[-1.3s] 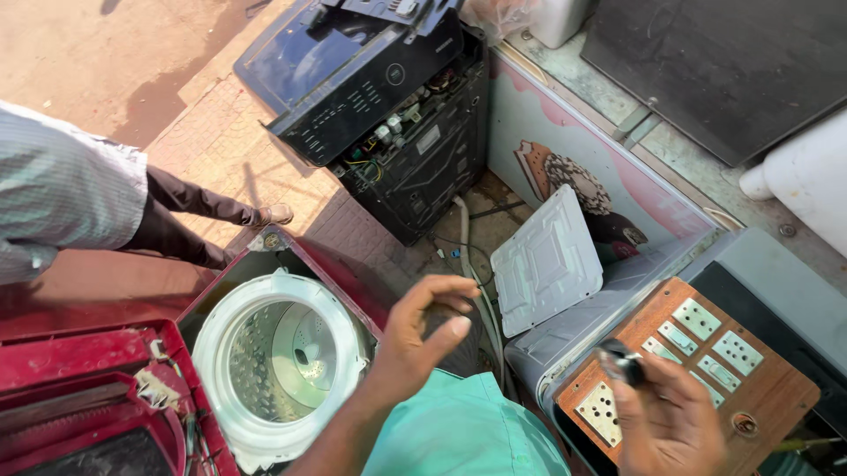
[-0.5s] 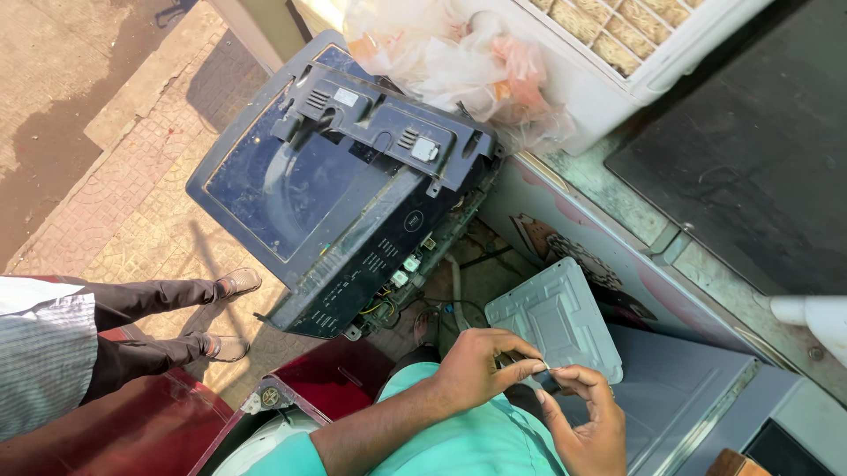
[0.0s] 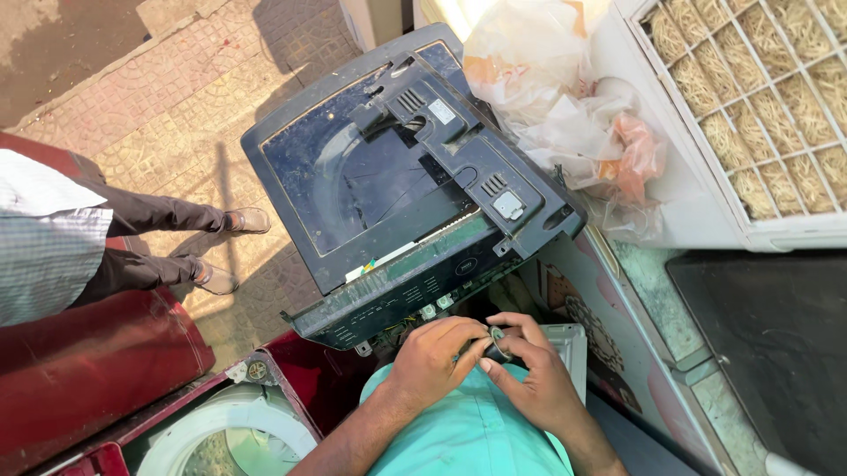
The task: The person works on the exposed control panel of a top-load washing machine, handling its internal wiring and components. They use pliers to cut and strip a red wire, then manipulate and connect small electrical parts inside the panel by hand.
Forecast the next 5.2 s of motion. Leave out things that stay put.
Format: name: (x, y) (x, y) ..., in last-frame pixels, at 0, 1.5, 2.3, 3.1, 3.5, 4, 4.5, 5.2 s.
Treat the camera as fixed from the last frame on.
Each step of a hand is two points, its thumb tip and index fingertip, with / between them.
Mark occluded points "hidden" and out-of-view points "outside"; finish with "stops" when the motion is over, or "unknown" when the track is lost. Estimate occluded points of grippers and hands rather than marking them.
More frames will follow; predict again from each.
black electrical tape roll: (498, 348) (615, 209) (607, 242) (571, 201) (576, 186) (546, 155) (547, 145) (526, 247)
dark plastic cover with vents: (463, 152) (387, 175) (373, 163) stops
Samsung washer control panel: (423, 282) (423, 282) (423, 282) (442, 271) (433, 262) (414, 213) stops
left hand: (487, 349)/(483, 338) (403, 186)/(375, 187) (325, 259)/(315, 245) (344, 327)/(303, 307) (303, 320)/(294, 317) (331, 307)/(276, 285) (327, 297)/(281, 286) (372, 333)/(353, 323)
right hand: (484, 367)/(493, 356) (580, 218)/(587, 199) (577, 251)/(582, 230) (542, 212)/(545, 203) (547, 202)/(558, 182) (515, 193)/(534, 147) (511, 181)/(531, 135) (507, 262)/(503, 246)

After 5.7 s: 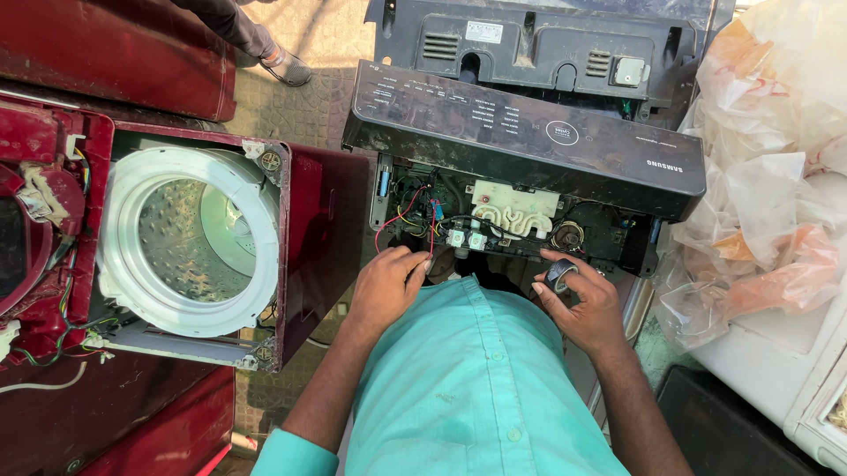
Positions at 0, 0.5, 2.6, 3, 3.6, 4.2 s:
black electrical tape roll: (561, 275) (577, 296) outside hidden hidden hidden
red wire: (396, 223) (396, 240) hidden hidden (421, 239) (418, 251)
teal-handled wire stripper pliers: hidden hidden outside outside outside (419, 410)
right hand: (536, 289)/(540, 279) (550, 309)/(561, 305) outside outside outside (401, 431)/(397, 430)

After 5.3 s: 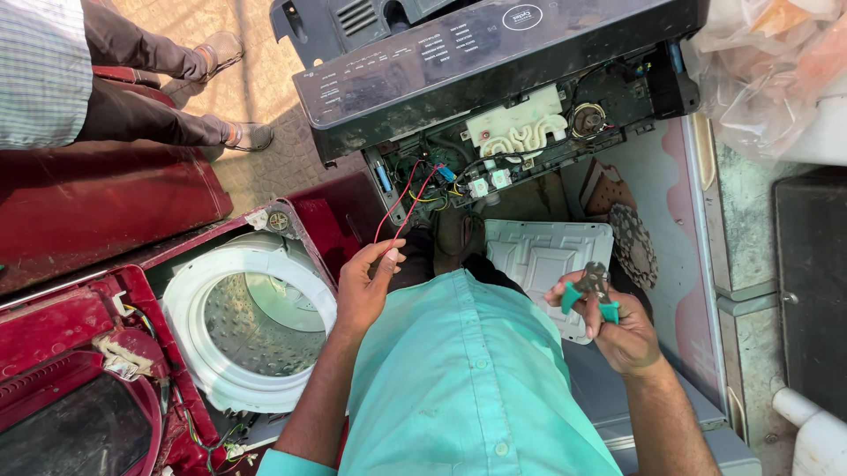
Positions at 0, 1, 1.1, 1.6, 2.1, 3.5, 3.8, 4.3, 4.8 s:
red wire: (401, 222) (413, 191) (411, 189) (420, 192) (420, 180) (420, 180) (419, 179) (417, 180) (385, 201)
teal-handled wire stripper pliers: (593, 291) (549, 393) (549, 384) (564, 337) (535, 254) (455, 179) (458, 175) (468, 175) (472, 183)
left hand: (396, 250)/(402, 239) (414, 230)/(408, 225) (411, 222)/(417, 206) (405, 221)/(416, 205) (445, 210)/(429, 192) (435, 197)/(440, 182) (435, 202)/(441, 187) (434, 212)/(440, 199) (441, 244)/(450, 239)
right hand: (596, 329)/(595, 332) (526, 404)/(523, 403) (526, 398)/(522, 395) (564, 342)/(567, 352) (513, 255)/(520, 245) (436, 190)/(447, 187) (438, 187)/(449, 179) (456, 180)/(457, 170) (456, 197)/(462, 186)

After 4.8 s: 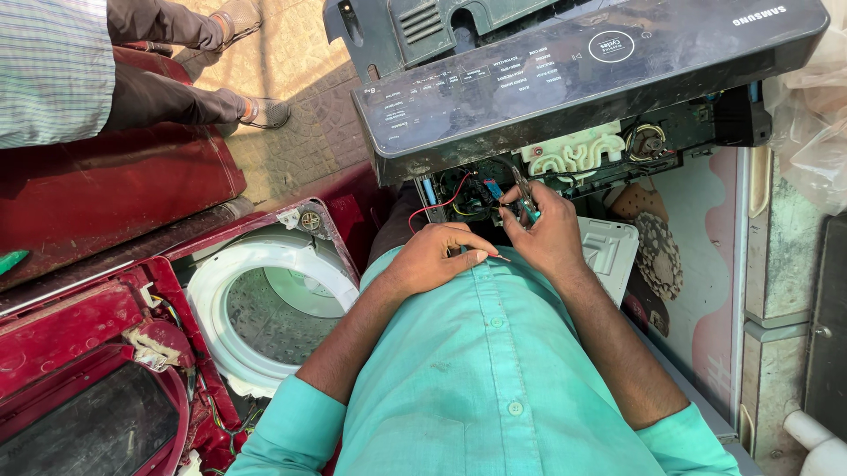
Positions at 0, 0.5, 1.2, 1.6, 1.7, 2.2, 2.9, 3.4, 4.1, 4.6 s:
red wire: (426, 209) (427, 210) (437, 228) (449, 226) (444, 222) (460, 207) stops
teal-handled wire stripper pliers: (525, 202) (525, 246) (560, 287) (614, 252) (626, 245) (524, 230) (490, 243) (495, 248) (480, 250) (486, 249)
left hand: (482, 258)/(491, 252) (474, 258)/(475, 252) (444, 252)/(427, 233) (449, 240)/(446, 237) (444, 233)/(447, 228) (453, 225)/(463, 218) (458, 236)/(459, 226) (457, 228)/(457, 227) (455, 229)/(454, 226) (454, 235)/(454, 232)
right hand: (501, 210)/(509, 199) (492, 263)/(492, 247) (542, 303)/(545, 294) (601, 265)/(579, 235) (614, 247)/(595, 217) (538, 263)/(498, 220) (510, 268)/(475, 249) (495, 283)/(464, 244) (470, 290)/(479, 262) (473, 302)/(471, 257)

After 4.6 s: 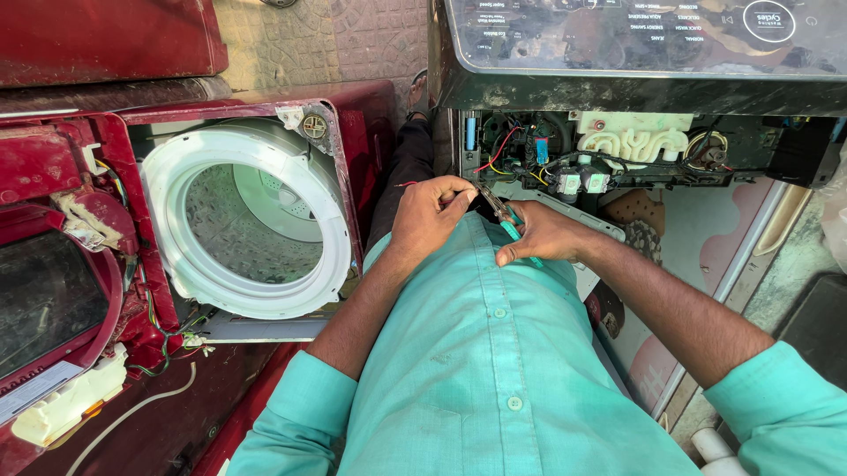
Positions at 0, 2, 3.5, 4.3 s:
teal-handled wire stripper pliers: (504, 216) outside (531, 183) (506, 192)
left hand: (475, 190)/(473, 188) (499, 147)/(509, 148) (510, 157)/(510, 129) (511, 153)/(519, 147)
right hand: (479, 268)/(482, 219) (624, 475)/(635, 461) (548, 206)/(582, 168) (487, 221)/(533, 206)

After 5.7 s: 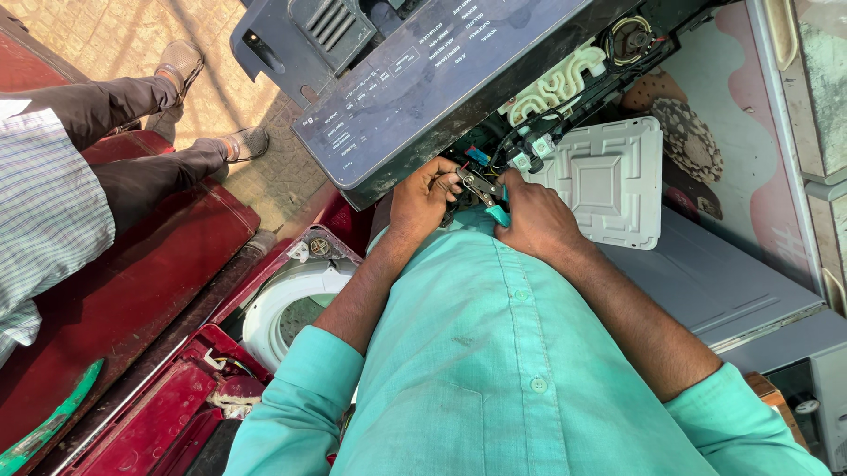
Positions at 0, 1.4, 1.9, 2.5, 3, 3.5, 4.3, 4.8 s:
teal-handled wire stripper pliers: (488, 194) (490, 193) (492, 193) (486, 196) (541, 234) (481, 185) (464, 190) (469, 195)
left hand: (464, 166)/(467, 169) (461, 164)/(466, 166) (464, 163)/(462, 162) (450, 175)/(457, 170) (447, 170)/(460, 161) (451, 188)/(469, 168) (451, 178)/(460, 169) (457, 180)/(460, 170)
right hand: (498, 228)/(504, 180) (504, 235)/(511, 180) (499, 222)/(504, 184) (481, 217)/(493, 202) (513, 208)/(533, 213) (495, 191)/(483, 171) (460, 197)/(472, 189) (458, 198)/(471, 189)

